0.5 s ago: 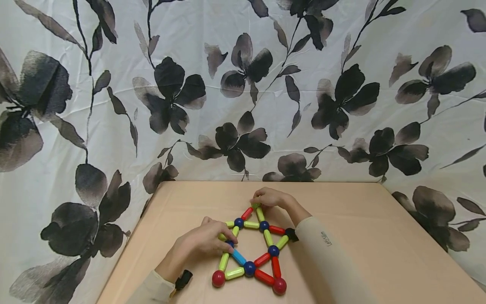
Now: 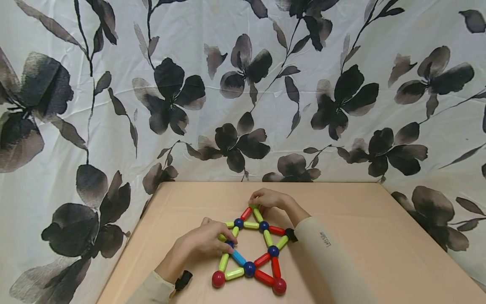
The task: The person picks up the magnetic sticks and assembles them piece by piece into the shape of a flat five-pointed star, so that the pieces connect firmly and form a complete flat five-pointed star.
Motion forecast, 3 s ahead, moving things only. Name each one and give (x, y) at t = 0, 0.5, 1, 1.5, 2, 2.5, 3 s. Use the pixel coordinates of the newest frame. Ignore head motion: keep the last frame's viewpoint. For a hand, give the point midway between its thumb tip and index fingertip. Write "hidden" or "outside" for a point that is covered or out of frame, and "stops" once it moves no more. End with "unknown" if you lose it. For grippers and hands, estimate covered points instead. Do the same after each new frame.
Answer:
green magnetic ball: (254, 205) (252, 205) (252, 206) (252, 206) (252, 203) (250, 194) (249, 194)
colorful magnetic stick star: (251, 245) (250, 245) (250, 245) (250, 245) (251, 240) (250, 228) (251, 227)
left hand: (234, 251) (233, 251) (233, 251) (233, 250) (235, 245) (235, 231) (235, 233)
right hand: (248, 206) (248, 209) (256, 215) (269, 240) (262, 233) (259, 223) (259, 223)

